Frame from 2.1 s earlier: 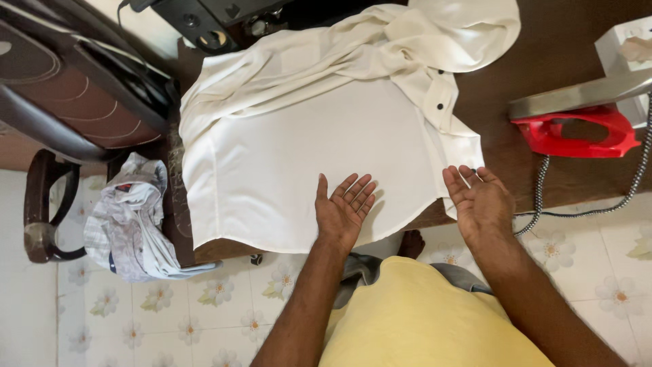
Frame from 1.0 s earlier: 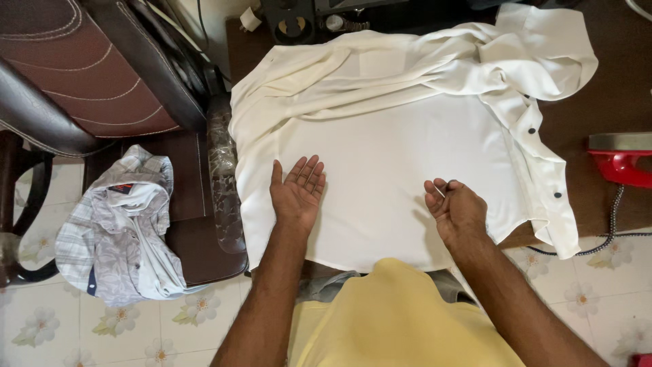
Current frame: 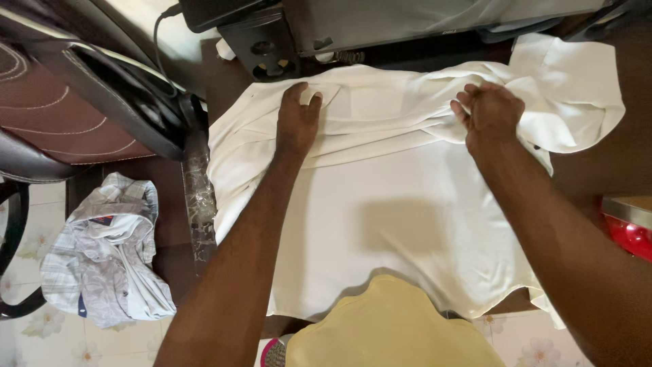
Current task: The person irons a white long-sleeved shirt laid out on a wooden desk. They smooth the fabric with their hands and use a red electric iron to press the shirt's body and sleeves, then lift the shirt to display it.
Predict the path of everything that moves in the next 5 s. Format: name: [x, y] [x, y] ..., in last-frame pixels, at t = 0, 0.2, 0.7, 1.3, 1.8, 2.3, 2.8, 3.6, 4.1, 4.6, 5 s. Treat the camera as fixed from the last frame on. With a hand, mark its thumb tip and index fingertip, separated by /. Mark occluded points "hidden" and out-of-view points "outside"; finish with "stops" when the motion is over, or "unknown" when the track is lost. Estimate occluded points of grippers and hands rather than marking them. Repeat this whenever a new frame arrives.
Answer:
white long-sleeved shirt: [385, 178] [387, 179] [384, 184] [399, 192] [400, 190] [398, 197] [400, 202] [403, 203] [402, 210] [402, 239] [429, 287]
left hand: [319, 95]/[306, 84] [322, 97]/[305, 74] [318, 110]/[304, 98] [328, 168]/[320, 182] [302, 153]/[302, 159] [356, 204]/[343, 213] [354, 225]/[334, 190] [364, 243]/[359, 233] [315, 274]/[307, 245] [252, 323]/[232, 313] outside
right hand: [480, 94]/[479, 85] [464, 78]/[476, 57] [445, 126]/[441, 118] [514, 123]/[556, 121] [572, 173]/[560, 169] [452, 135]/[447, 153] [494, 141]/[475, 131] [517, 193]/[493, 183] [509, 273]/[498, 239] [544, 324]/[536, 274] outside

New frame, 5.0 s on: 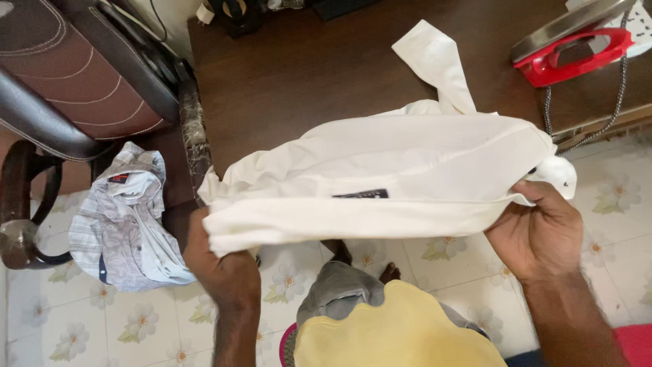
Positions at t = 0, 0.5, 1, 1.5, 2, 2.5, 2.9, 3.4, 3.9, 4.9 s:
white long-sleeved shirt: [382, 183] [461, 265] [477, 338] outside outside outside outside outside outside outside
left hand: [226, 216]/[228, 202] [334, 249]/[335, 222] [360, 281]/[355, 262] [444, 335]/[438, 310] [555, 307]/[558, 295] outside outside outside outside outside
right hand: [519, 182]/[505, 148] [599, 287]/[571, 239] outside outside outside outside outside outside outside outside

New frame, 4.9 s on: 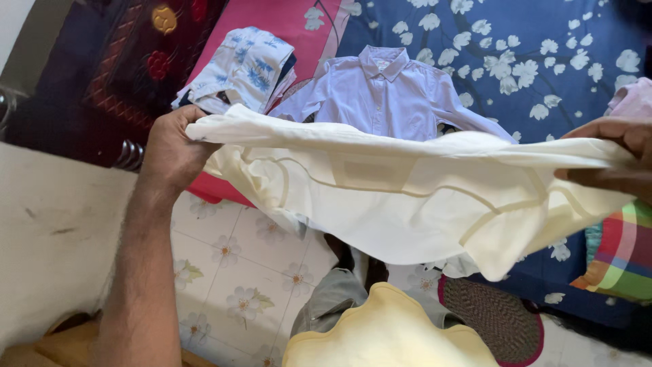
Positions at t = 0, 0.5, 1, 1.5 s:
white long-sleeved shirt: [397, 189] [381, 200] [388, 222] [386, 231]
left hand: [234, 134]/[224, 130] [231, 141]/[223, 135] [264, 173]/[265, 170] [277, 158]/[278, 159]
right hand: [559, 188]/[562, 142] [554, 168]/[553, 164] [531, 141]/[532, 131] [519, 129]/[524, 121]

